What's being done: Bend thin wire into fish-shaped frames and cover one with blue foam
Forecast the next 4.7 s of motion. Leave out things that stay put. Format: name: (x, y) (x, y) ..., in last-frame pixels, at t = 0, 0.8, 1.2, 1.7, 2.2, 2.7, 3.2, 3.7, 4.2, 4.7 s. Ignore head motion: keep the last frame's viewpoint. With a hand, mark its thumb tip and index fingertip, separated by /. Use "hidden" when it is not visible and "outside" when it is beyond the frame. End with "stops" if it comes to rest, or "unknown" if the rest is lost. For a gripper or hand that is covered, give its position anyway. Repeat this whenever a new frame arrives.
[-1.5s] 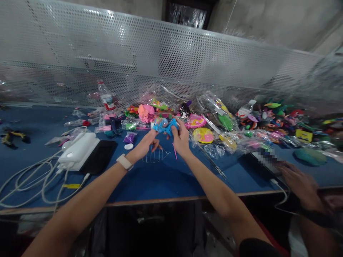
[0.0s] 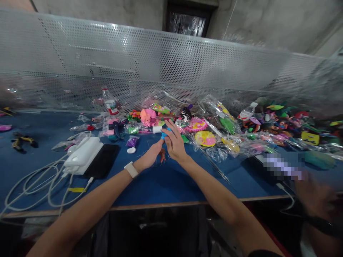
blue foam clay lump: (164, 136) (170, 136) (173, 136) (174, 141) (187, 134) (188, 136) (179, 139) (173, 136) (178, 133) (177, 137)
small clear plastic bag with blue residue: (162, 138) (166, 140) (167, 140) (165, 143) (169, 143) (167, 141) (155, 135) (161, 136) (158, 134) (150, 133)
left hand: (161, 143)/(172, 143) (165, 152)/(162, 146) (167, 153)/(165, 149) (166, 154)/(164, 151) (168, 155)/(166, 151) (166, 148)/(170, 147) (155, 138)/(160, 136) (160, 142)/(166, 134) (163, 138)/(163, 134) (158, 134)/(154, 135)
right hand: (165, 136)/(157, 132) (162, 139)/(154, 132) (181, 129)/(173, 124) (163, 136)/(162, 141) (185, 123)/(185, 123) (179, 127)/(182, 142) (166, 136)/(167, 138) (173, 135)/(169, 127) (173, 133)/(169, 128) unknown

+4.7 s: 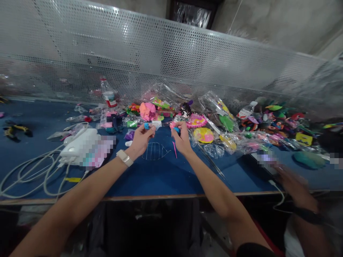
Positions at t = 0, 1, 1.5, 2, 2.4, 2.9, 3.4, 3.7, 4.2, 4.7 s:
blue foam clay lump: (176, 131) (174, 138) (175, 134) (172, 132) (173, 134) (172, 138) (170, 137) (172, 135) (167, 135) (170, 131)
small clear plastic bag with blue residue: (149, 126) (151, 129) (151, 129) (150, 128) (150, 128) (152, 130) (155, 131) (155, 131) (158, 132) (151, 130)
left hand: (157, 127)/(153, 129) (159, 130)/(155, 131) (159, 129)/(154, 131) (158, 128)/(153, 130) (158, 129)/(153, 130) (160, 130)/(155, 133) (163, 132)/(158, 135) (162, 131)/(158, 132) (165, 134)/(161, 134) (155, 129)/(150, 130)

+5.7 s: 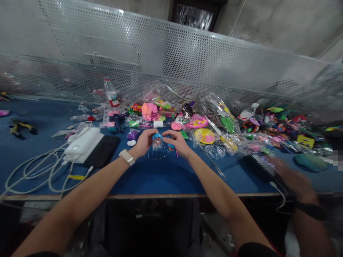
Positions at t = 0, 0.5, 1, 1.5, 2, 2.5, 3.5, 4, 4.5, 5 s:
blue foam clay lump: (170, 144) (170, 143) (171, 141) (170, 141) (173, 136) (174, 136) (176, 139) (173, 143) hidden hidden
small clear plastic bag with blue residue: (158, 141) (160, 138) (162, 132) (163, 129) (163, 130) (164, 131) (166, 132) (161, 140) (164, 143) (166, 143)
left hand: (157, 131)/(156, 138) (160, 131)/(159, 133) (159, 132)/(162, 127) (161, 131)/(158, 128) (160, 131)/(159, 133) (164, 133)/(162, 135) (159, 129)/(158, 134) (161, 134)/(163, 135) (162, 136)/(163, 137) (164, 138)/(162, 138)
right hand: (162, 138)/(160, 136) (163, 137)/(164, 138) (165, 132)/(166, 133) (166, 131)/(167, 131) (164, 133)/(167, 132) (167, 133)/(166, 132) (171, 130)/(171, 131) (166, 134)/(166, 136) (165, 135)/(163, 135) (164, 135)/(163, 135)

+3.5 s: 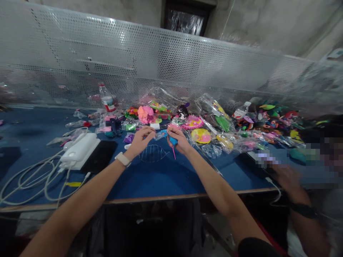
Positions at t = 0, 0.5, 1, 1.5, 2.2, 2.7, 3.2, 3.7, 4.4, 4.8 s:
small clear plastic bag with blue residue: (162, 134) (158, 142) (161, 145) (163, 145) (164, 143) (160, 137) (160, 135) (160, 132) stops
left hand: (155, 132)/(155, 136) (158, 136)/(160, 137) (159, 139)/(160, 139) (160, 140)/(159, 140) (162, 143)/(160, 141) (159, 138)/(155, 137) (158, 134)/(157, 136) (157, 135)/(156, 134) (156, 133)/(156, 136) (154, 131)/(155, 132)
right hand: (167, 132)/(167, 133) (162, 136)/(162, 138) (161, 137)/(160, 137) (160, 137)/(159, 137) (162, 136)/(161, 136) (160, 137)/(164, 137) (161, 137)/(163, 139) (161, 134)/(162, 137) (163, 133)/(164, 138) (160, 134)/(162, 136)

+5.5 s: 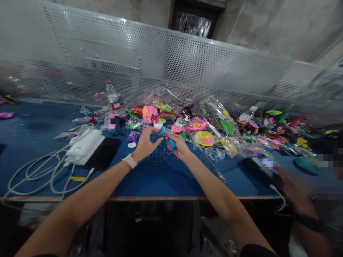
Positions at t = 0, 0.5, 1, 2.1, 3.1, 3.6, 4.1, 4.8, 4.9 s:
blue foam clay lump: (172, 143) (169, 145) (173, 140) (170, 142) (174, 138) (172, 139) (171, 140) (175, 136) (175, 135)

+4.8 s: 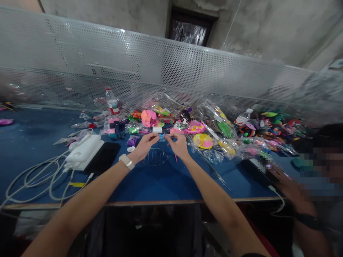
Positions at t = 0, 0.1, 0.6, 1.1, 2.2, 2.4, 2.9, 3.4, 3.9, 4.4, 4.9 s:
blue foam clay lump: (174, 139) (174, 139) (163, 138) (163, 135) (169, 132) (164, 135) (162, 138) (171, 134) (163, 137) (169, 134) (176, 130)
left hand: (161, 137)/(160, 139) (161, 137)/(159, 139) (159, 137)/(156, 138) (156, 137)/(159, 135) (158, 143)/(160, 135) (158, 145)/(163, 137) (162, 142)/(163, 135) (162, 139)/(160, 138) (159, 143)/(161, 144) (159, 142)/(160, 144) (156, 141)/(156, 143)
right hand: (165, 135)/(166, 139) (165, 135)/(167, 137) (162, 142)/(163, 135) (162, 138)/(164, 134) (169, 134)/(169, 127) (164, 136)/(163, 131) (163, 138)/(165, 135) (172, 132)/(173, 131) (163, 138)/(161, 135) (169, 136)/(169, 129) (172, 133)/(174, 128)

